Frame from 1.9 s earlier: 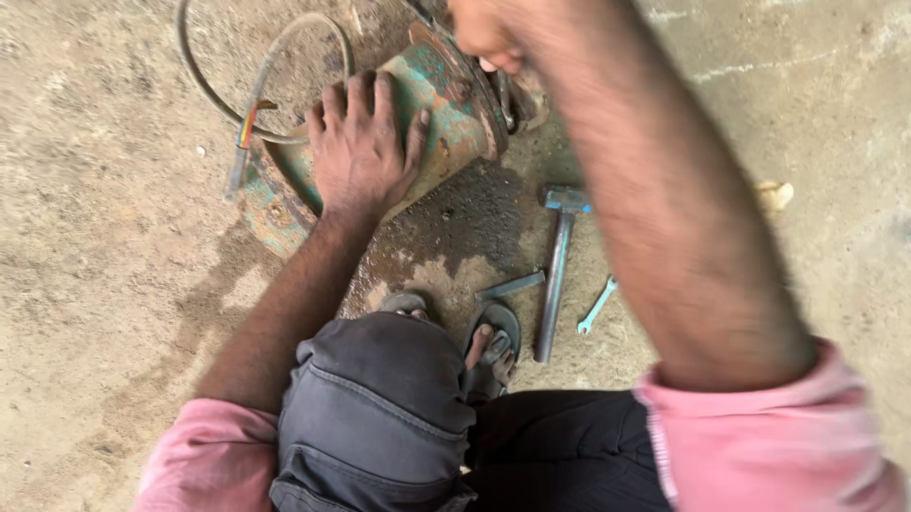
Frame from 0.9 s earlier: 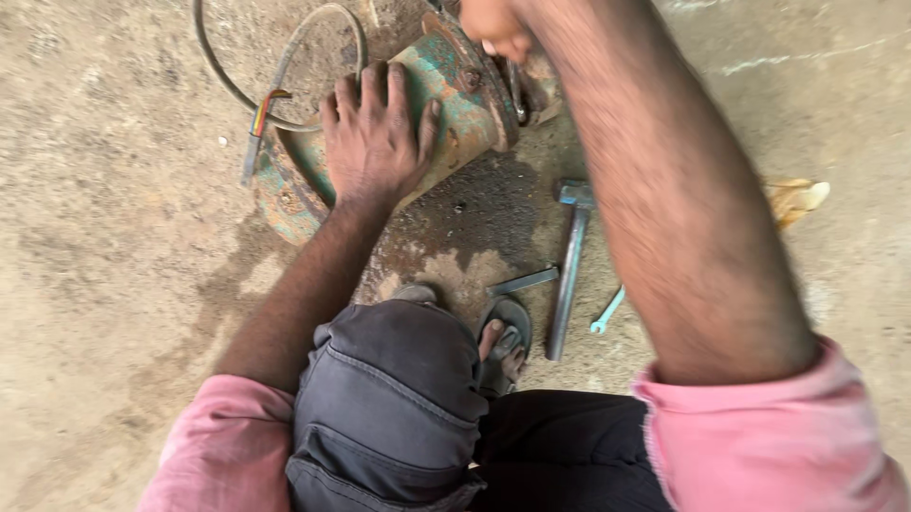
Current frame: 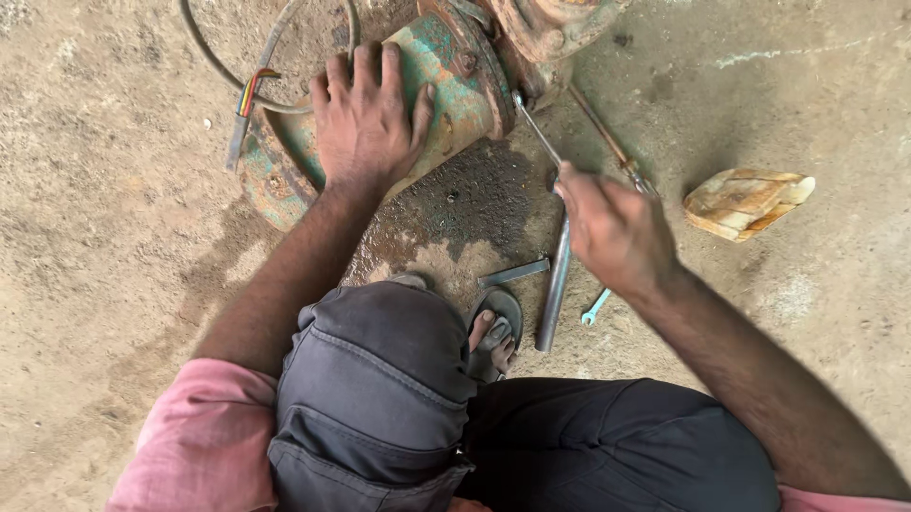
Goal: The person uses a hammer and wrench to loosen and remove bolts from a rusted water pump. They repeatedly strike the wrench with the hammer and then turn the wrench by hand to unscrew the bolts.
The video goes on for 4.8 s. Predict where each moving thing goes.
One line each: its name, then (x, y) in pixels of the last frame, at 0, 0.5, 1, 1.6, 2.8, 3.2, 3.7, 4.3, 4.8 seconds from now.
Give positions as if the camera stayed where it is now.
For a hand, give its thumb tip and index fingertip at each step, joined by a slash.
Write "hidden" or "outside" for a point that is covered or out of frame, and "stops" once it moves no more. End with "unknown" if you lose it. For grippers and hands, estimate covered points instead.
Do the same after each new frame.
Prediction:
large steel open-ended wrench: (545, 145) (530, 150) (517, 165) (612, 119) hidden hidden (550, 83) (563, 91) (564, 87)
left hand: (424, 90)/(383, 48) (422, 89)/(379, 49) (414, 94)/(378, 55) (405, 102)/(366, 57) (419, 96)/(381, 51) stops
right hand: (562, 181)/(563, 171) (533, 181)/(542, 147) (517, 192)/(523, 162) (638, 127)/(656, 113) outside outside (575, 77)/(583, 80) (579, 78)/(590, 109) (594, 58)/(615, 41)

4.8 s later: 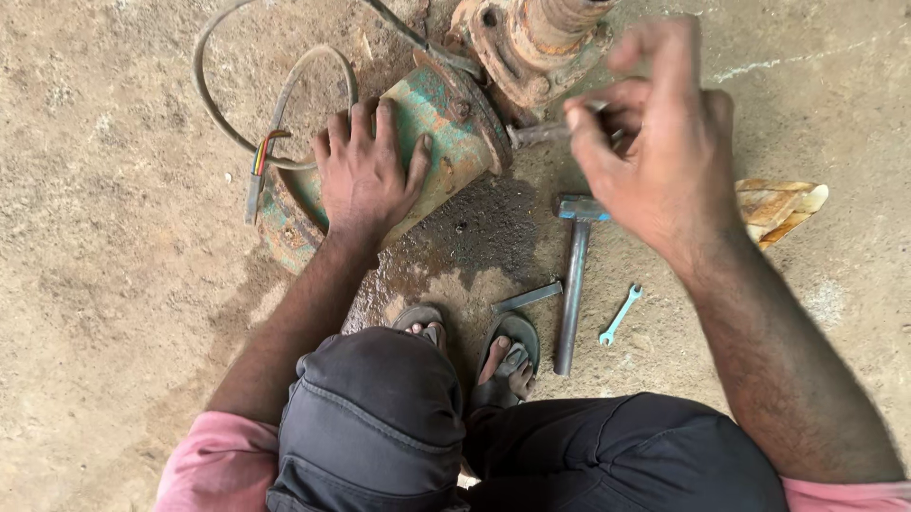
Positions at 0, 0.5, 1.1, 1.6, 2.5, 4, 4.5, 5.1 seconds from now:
large steel open-ended wrench: (555, 131) (514, 136) (582, 167) (520, 135) (549, 171) (577, 201) stops
stained cut plastic container: (772, 209) (772, 209) (772, 209) (772, 209) (772, 209) (772, 209) (744, 209) (520, 287)
left hand: (425, 139)/(382, 103) (417, 138)/(372, 102) (412, 138)/(371, 101) (423, 143)/(382, 105) (424, 144)/(379, 103) (404, 139)/(375, 114) (416, 142)/(381, 115) (422, 139)/(387, 107)
right hand: (581, 103)/(600, 85) (565, 179)/(575, 179) (610, 192)/(605, 185) (563, 122)/(568, 110) (586, 199)/(570, 177) (651, 186)/(679, 169) (720, 215)/(729, 214) (552, 293)/(556, 288)

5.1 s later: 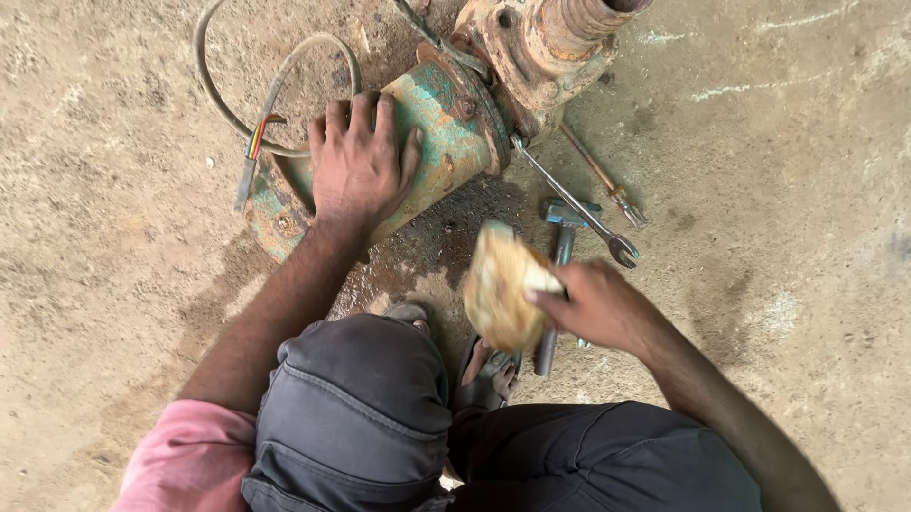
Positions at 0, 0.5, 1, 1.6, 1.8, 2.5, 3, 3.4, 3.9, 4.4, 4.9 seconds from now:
large steel open-ended wrench: (572, 201) (572, 201) (572, 201) (573, 198) (535, 161) (563, 190) (563, 164) (563, 140) (540, 191) (521, 194) (508, 177)
stained cut plastic container: (507, 287) (512, 263) (670, 273) (678, 280) stops
right hand: (537, 294)/(540, 290) (543, 293)/(554, 299) (651, 298)/(652, 309) (629, 250)/(613, 220) (584, 196)/(560, 216) (641, 227)/(625, 262) (557, 61)/(539, 113) (676, 142)/(640, 160) (558, 237)/(560, 225) (524, 203)/(530, 189) (508, 173)/(507, 157)

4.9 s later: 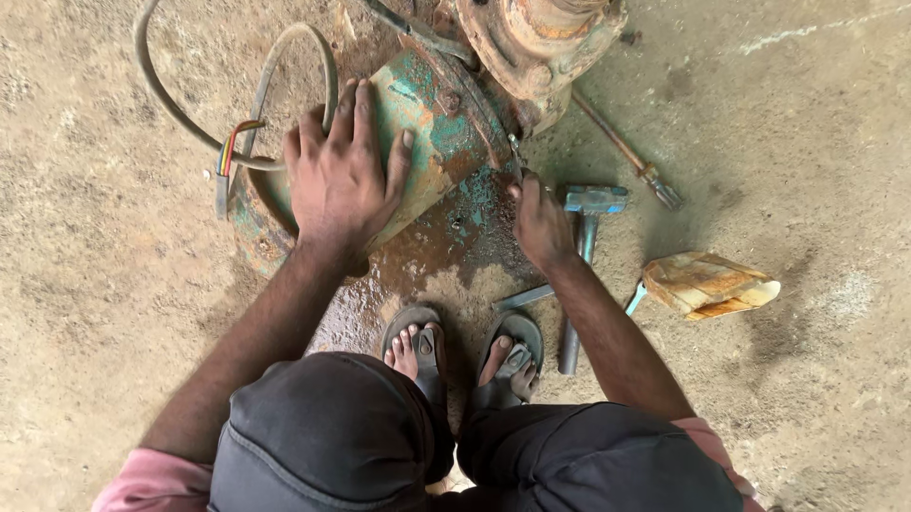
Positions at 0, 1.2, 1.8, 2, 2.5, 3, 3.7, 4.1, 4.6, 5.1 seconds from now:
large steel open-ended wrench: (518, 164) (565, 164) (537, 173) (543, 175) (557, 177) (528, 170) (542, 171) (536, 164) (513, 165) (523, 171)
left hand: (402, 134)/(357, 84) (446, 188)/(392, 76) (447, 189)/(390, 78) (449, 192)/(390, 80) (447, 189)/(389, 76) (450, 188)/(390, 78) (448, 193)/(388, 83) (445, 192)/(382, 78) (439, 194)/(377, 86) (443, 191)/(384, 82)
right hand: (516, 160)/(514, 143) (557, 207)/(564, 199) (532, 187)/(542, 173) (558, 218)/(562, 198) (567, 222)/(571, 213) (510, 177)/(523, 158) (577, 234)/(576, 207) (572, 226)/(568, 196) (502, 170)/(510, 167) (515, 186)/(523, 175)

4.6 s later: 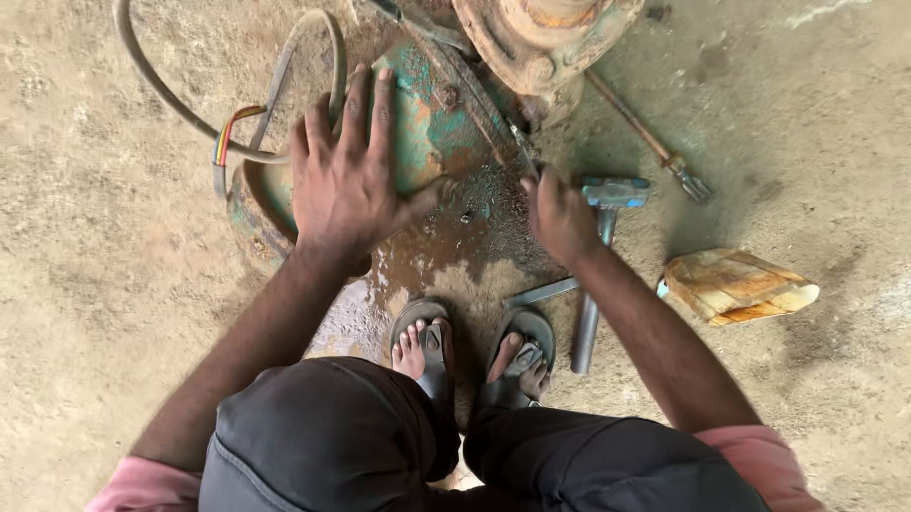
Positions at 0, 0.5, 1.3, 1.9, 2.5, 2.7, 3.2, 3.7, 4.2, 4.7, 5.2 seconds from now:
large steel open-ended wrench: (527, 154) (534, 163) (572, 166) (556, 139) (580, 123) (535, 108) (563, 149) (543, 170) (548, 177) (590, 122) (522, 112)
left hand: (444, 189)/(376, 74) (448, 185)/(383, 70) (453, 183)/(391, 64) (458, 185)/(397, 68) (462, 181)/(399, 65) (463, 179)/(401, 64) (460, 178)/(399, 64) (452, 182)/(385, 68) (447, 180)/(381, 64) (457, 179)/(391, 65) (462, 179)/(401, 68)
right hand: (512, 161)/(521, 158) (525, 179)/(535, 167) (597, 225)/(599, 208) (624, 191)/(628, 196) (616, 136)/(637, 145) (561, 104)/(573, 85) (596, 183)/(607, 189) (543, 192)/(556, 167) (530, 183)/(544, 172) (635, 156)/(663, 152) (565, 89)/(572, 57)

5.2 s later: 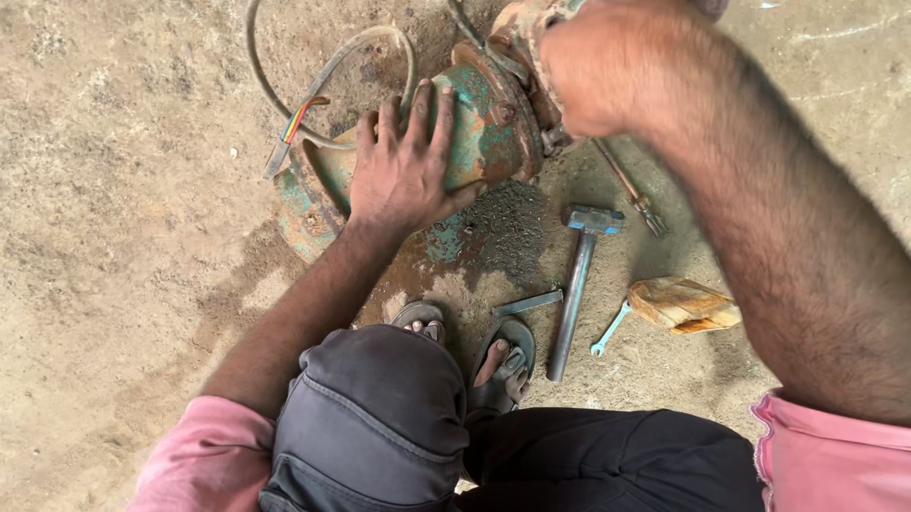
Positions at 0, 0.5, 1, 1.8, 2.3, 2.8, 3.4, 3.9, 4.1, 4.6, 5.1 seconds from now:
large steel open-ended wrench: (555, 138) (550, 120) (572, 139) (559, 196) (543, 175) (597, 185) (568, 149) (564, 193) (544, 183) (601, 189) hidden
left hand: (481, 192)/(444, 90) (479, 191)/(446, 87) (481, 189)/(446, 90) (473, 193)/(434, 90) (469, 197)/(424, 94) (471, 190)/(433, 90) (474, 190)/(440, 91) (474, 189)/(434, 92) (472, 192)/(429, 94) (472, 191)/(433, 93) (478, 192)/(442, 91)
right hand: (594, 124)/(600, 102) (579, 106)/(580, 91) (614, 142)/(619, 121) (564, 216)/(573, 223) (528, 175)/(547, 163) (619, 217)/(621, 201) (601, 173)/(617, 172) (555, 213)/(568, 184) (516, 173)/(538, 148) (620, 212)/(617, 195) (576, 96)/(576, 86)

